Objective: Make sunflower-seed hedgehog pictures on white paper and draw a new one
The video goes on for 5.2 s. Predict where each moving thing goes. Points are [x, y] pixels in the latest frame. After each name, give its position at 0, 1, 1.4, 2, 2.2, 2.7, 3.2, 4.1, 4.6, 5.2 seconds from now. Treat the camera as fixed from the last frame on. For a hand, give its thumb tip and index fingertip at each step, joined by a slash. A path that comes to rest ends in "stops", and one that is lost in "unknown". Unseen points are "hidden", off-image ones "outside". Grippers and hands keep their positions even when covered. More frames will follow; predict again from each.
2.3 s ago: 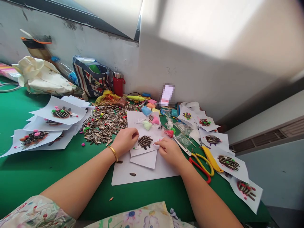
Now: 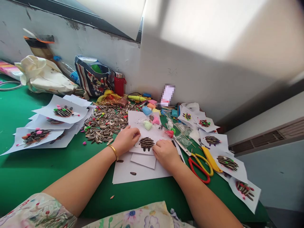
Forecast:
white paper card with sunflower-seed hedgehog: [146, 144] [145, 145] [145, 145] [145, 146] [145, 145] [145, 146] [137, 147] [137, 147] [136, 147] [139, 146]
right hand: [154, 148]/[156, 152] [154, 150]/[154, 151] [154, 149]/[154, 150] [155, 148]/[154, 150] [157, 146]/[156, 148] [151, 141]/[151, 143] [140, 146]/[139, 147] [139, 146]/[141, 145] [138, 147]/[142, 147] [142, 148]/[140, 148]

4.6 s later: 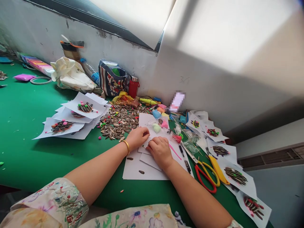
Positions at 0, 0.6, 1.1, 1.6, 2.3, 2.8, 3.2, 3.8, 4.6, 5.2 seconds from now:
white paper card with sunflower-seed hedgehog: [145, 147] [148, 146] [150, 145] [159, 146] stops
small bag of red clay: [177, 138] [177, 138] [177, 138] [177, 136] [174, 137] [162, 143] [160, 144] [162, 144] [176, 138] hidden
left hand: [149, 135]/[149, 136] [149, 135]/[149, 136] [149, 135]/[149, 136] [149, 135]/[149, 135] [152, 135]/[151, 138] [160, 142]/[160, 142] [161, 143]/[159, 145] [160, 141]/[160, 141] [147, 128]/[148, 130] [150, 130]/[151, 129]
right hand: [147, 147]/[150, 147] [152, 148]/[149, 148] [150, 153]/[146, 150] [180, 137]/[177, 133] [178, 137]/[175, 135] [170, 142]/[166, 141] [166, 144]/[162, 144] [169, 142]/[166, 143] [181, 141]/[177, 139] [176, 138]/[173, 139]

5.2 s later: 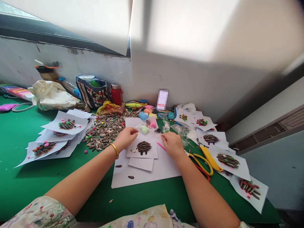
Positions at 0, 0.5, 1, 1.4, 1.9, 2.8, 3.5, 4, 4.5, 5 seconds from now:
small bag of pink clay: [153, 124] [153, 123] [156, 122] [156, 138] [152, 144] [156, 142] [161, 136] [153, 144] [155, 140] [155, 133]
left hand: [137, 134]/[138, 133] [152, 119]/[151, 118] [154, 119]/[153, 119] [150, 136]/[153, 133] [148, 143]/[150, 142] [146, 140]/[148, 142] [147, 137]/[145, 138] [152, 142]/[152, 141] [141, 131]/[139, 128] [144, 133]/[144, 134]
right hand: [164, 137]/[161, 138] [166, 136]/[164, 136] [160, 136]/[164, 125] [156, 143]/[154, 134] [153, 147]/[150, 140] [156, 144]/[153, 137] [162, 139]/[160, 131] [154, 145]/[150, 138] [158, 143]/[157, 136] [161, 138]/[158, 129]

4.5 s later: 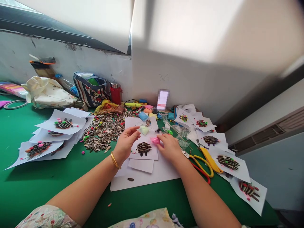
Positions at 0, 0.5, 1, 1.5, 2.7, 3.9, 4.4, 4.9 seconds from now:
small bag of pink clay: [155, 141] [155, 133] stops
left hand: [141, 131]/[140, 128] [144, 134]/[144, 134] [150, 141]/[152, 136] [143, 137]/[148, 136] [128, 127]/[147, 129] [136, 146]/[138, 146] stops
right hand: [158, 144]/[157, 137] [161, 138]/[158, 130] [150, 145]/[147, 137] [145, 149]/[141, 142] [138, 158]/[139, 138] [145, 145]/[143, 146] stops

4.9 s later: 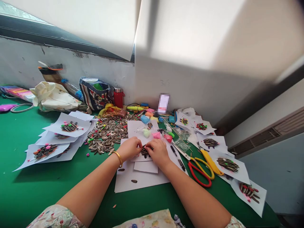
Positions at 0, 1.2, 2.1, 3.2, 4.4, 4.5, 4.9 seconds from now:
small bag of red clay: [168, 137] [167, 137] [154, 144] [154, 145] [159, 141] [159, 141] [166, 136]
left hand: [140, 148]/[141, 150] [142, 145]/[141, 147] [150, 145]/[151, 144] [149, 143]/[149, 145] [148, 139]/[146, 146] [148, 138]/[148, 144] [151, 140]/[148, 141]
right hand: [147, 147]/[146, 148] [168, 139]/[168, 136] [154, 146]/[151, 144] [154, 146]/[152, 145] [157, 144]/[157, 139] [158, 144]/[158, 139] [165, 140]/[165, 135]

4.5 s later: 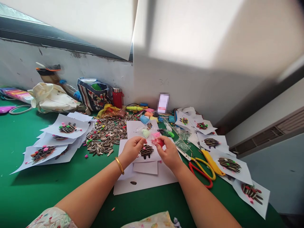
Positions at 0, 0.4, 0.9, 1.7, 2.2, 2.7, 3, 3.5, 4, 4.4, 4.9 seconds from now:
small bag of red clay: [159, 142] [165, 136] stops
left hand: [147, 139]/[147, 144] [150, 141]/[148, 142] [153, 144]/[150, 148] [131, 131]/[151, 134] [127, 132]/[145, 132] [128, 131]/[146, 131] [128, 131]/[147, 132] [135, 134]/[154, 136] [122, 127]/[136, 128] [124, 128]/[137, 130] [126, 128]/[138, 131]
right hand: [157, 144]/[157, 139] [165, 141]/[164, 135] [154, 149]/[150, 142] [140, 158]/[136, 152] [136, 169]/[134, 149] [137, 165]/[137, 146] [137, 165]/[137, 147] [143, 157]/[141, 157] [155, 146]/[153, 146] [153, 146]/[151, 146] [152, 145]/[151, 145]

